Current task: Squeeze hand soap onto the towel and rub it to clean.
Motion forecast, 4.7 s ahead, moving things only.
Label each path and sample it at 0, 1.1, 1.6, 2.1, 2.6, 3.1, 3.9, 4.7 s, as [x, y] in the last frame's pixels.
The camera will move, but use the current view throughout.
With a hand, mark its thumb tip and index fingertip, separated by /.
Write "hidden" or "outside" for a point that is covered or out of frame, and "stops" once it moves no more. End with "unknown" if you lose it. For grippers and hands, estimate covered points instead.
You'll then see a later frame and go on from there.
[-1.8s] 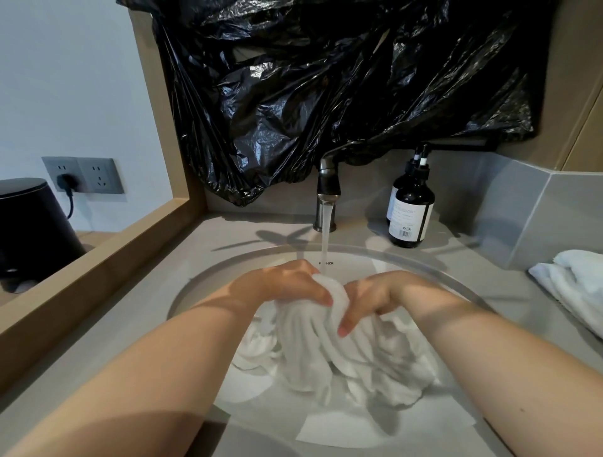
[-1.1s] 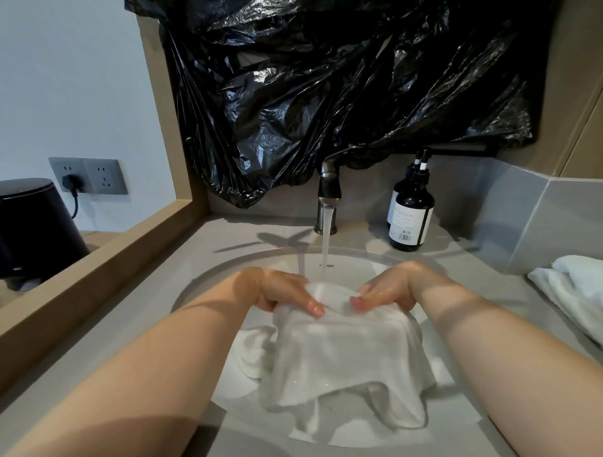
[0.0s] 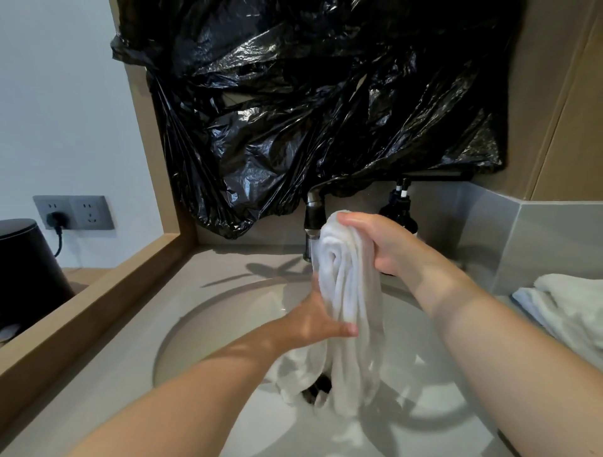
wet white towel: [347, 302] [297, 349] [305, 354] [304, 360] [304, 360] [328, 344] [309, 310] [307, 330]
left hand: [366, 331]/[336, 264] [313, 298]/[311, 302] [320, 264]/[325, 284] [321, 276]/[331, 292] [321, 272]/[333, 291] [346, 321]/[335, 281] [307, 319]/[313, 298] [303, 264]/[304, 270]
right hand: [332, 217]/[326, 225] [346, 269]/[337, 288] [337, 267]/[329, 283] [330, 270]/[319, 283] [336, 265]/[331, 281] [341, 232]/[349, 244] [381, 262]/[373, 263] [341, 290]/[315, 320]

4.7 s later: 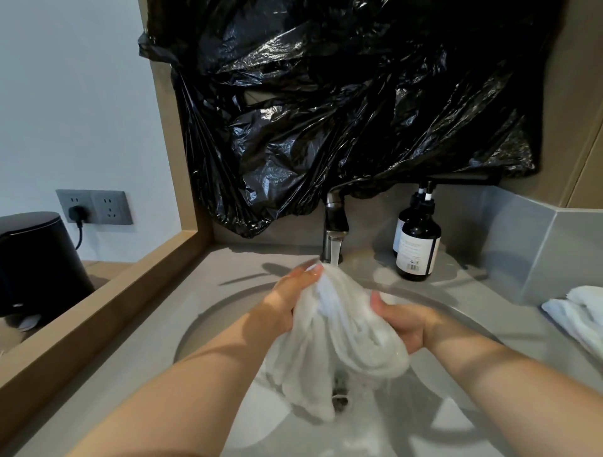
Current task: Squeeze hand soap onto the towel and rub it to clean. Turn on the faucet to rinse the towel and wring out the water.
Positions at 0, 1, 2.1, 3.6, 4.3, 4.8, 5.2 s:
wet white towel: [325, 335] [333, 342] [316, 315] [375, 378] [354, 346] [341, 257] [346, 330]
left hand: [321, 267]/[321, 272] [353, 281]/[331, 285] [294, 244]/[289, 266] [359, 314]/[350, 306] [350, 291]/[336, 255] [363, 277]/[354, 258] [340, 292]/[338, 294]
right hand: [364, 295]/[333, 324] [339, 330]/[345, 311] [340, 317]/[347, 290] [387, 338]/[377, 337] [355, 270]/[352, 265] [340, 180]/[332, 181] [389, 292]/[367, 328]

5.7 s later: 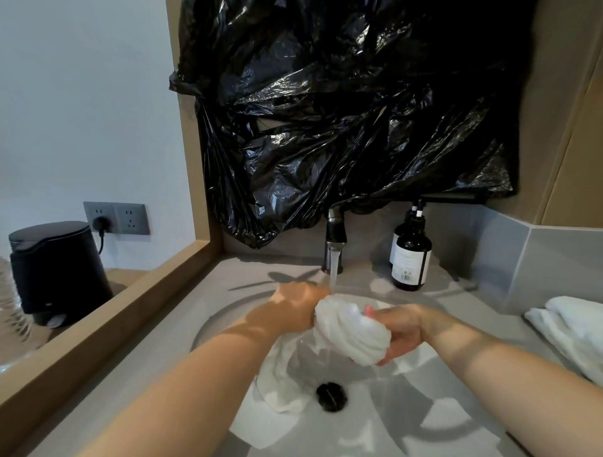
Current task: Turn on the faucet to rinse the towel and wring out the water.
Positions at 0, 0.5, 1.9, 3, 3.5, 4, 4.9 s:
wet white towel: [328, 337] [305, 351] [312, 352] [300, 348] [305, 338] [304, 346] [328, 327]
left hand: [319, 307]/[325, 301] [307, 319]/[306, 315] [314, 310]/[316, 308] [325, 329]/[325, 311] [321, 310]/[322, 292] [336, 308]/[330, 301] [331, 272]/[340, 288]
right hand: [356, 305]/[342, 344] [337, 329]/[334, 301] [338, 355]/[329, 317] [333, 328]/[333, 308] [354, 299]/[322, 309] [339, 313]/[334, 278] [347, 286]/[319, 318]

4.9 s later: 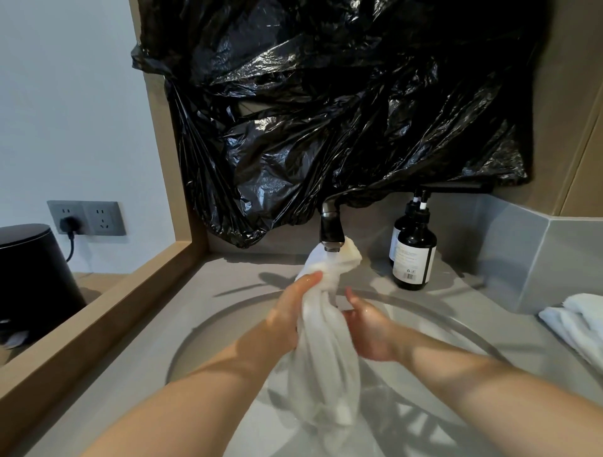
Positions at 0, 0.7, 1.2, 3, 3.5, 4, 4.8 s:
wet white towel: [325, 335] [347, 324] [330, 305] [319, 301] [320, 297] [328, 285] [322, 292]
left hand: [327, 275]/[337, 291] [324, 267]/[321, 277] [330, 271]/[321, 281] [304, 259]/[298, 261] unknown
right hand: [344, 287]/[315, 323] [348, 316]/[323, 331] [337, 334]/[337, 313] [326, 349]/[324, 330] [335, 316]/[336, 298] [334, 314]/[337, 286] [357, 267]/[306, 308]

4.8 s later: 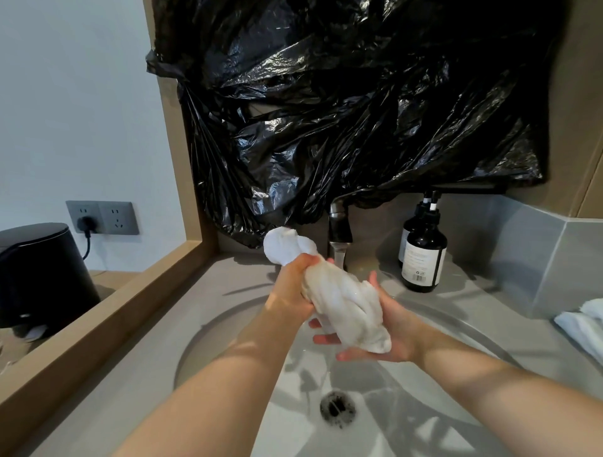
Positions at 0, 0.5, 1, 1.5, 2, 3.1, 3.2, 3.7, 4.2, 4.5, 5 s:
wet white towel: [330, 292] [327, 296] [331, 298] [336, 299] [333, 290] [333, 304] [333, 310] [314, 317] [361, 314] [347, 332] [302, 359]
left hand: [322, 257]/[327, 263] [332, 272]/[323, 264] unknown
right hand: [365, 268]/[314, 309] [318, 345]/[319, 326] unknown

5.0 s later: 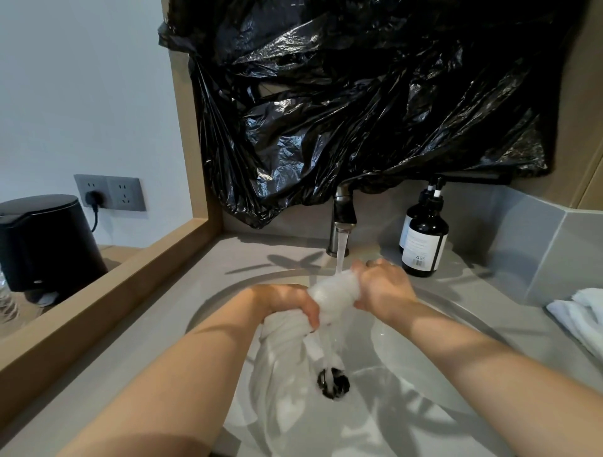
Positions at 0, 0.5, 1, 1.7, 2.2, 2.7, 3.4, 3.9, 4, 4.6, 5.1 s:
wet white towel: [301, 335] [312, 335] [306, 293] [309, 330] [304, 321] [300, 310] [318, 323] [312, 313] [311, 308] [314, 313] [306, 311]
left hand: [320, 330]/[324, 324] [340, 298]/[341, 302] [308, 265]/[314, 267] [325, 266]/[336, 286] [317, 260]/[327, 273] [311, 264]/[310, 281] [337, 256]/[331, 280] [326, 275]/[329, 289] [322, 283]/[324, 282] [331, 269]/[333, 276] [318, 257]/[319, 270]
right hand: [353, 294]/[356, 267] [347, 302]/[358, 271] [364, 252]/[323, 295] [353, 288]/[357, 258] [341, 280]/[354, 255] [372, 206]/[371, 174] [364, 207]/[368, 212] [362, 228]/[371, 239] [346, 279]/[359, 265] [356, 243]/[347, 262] [353, 245]/[344, 261]

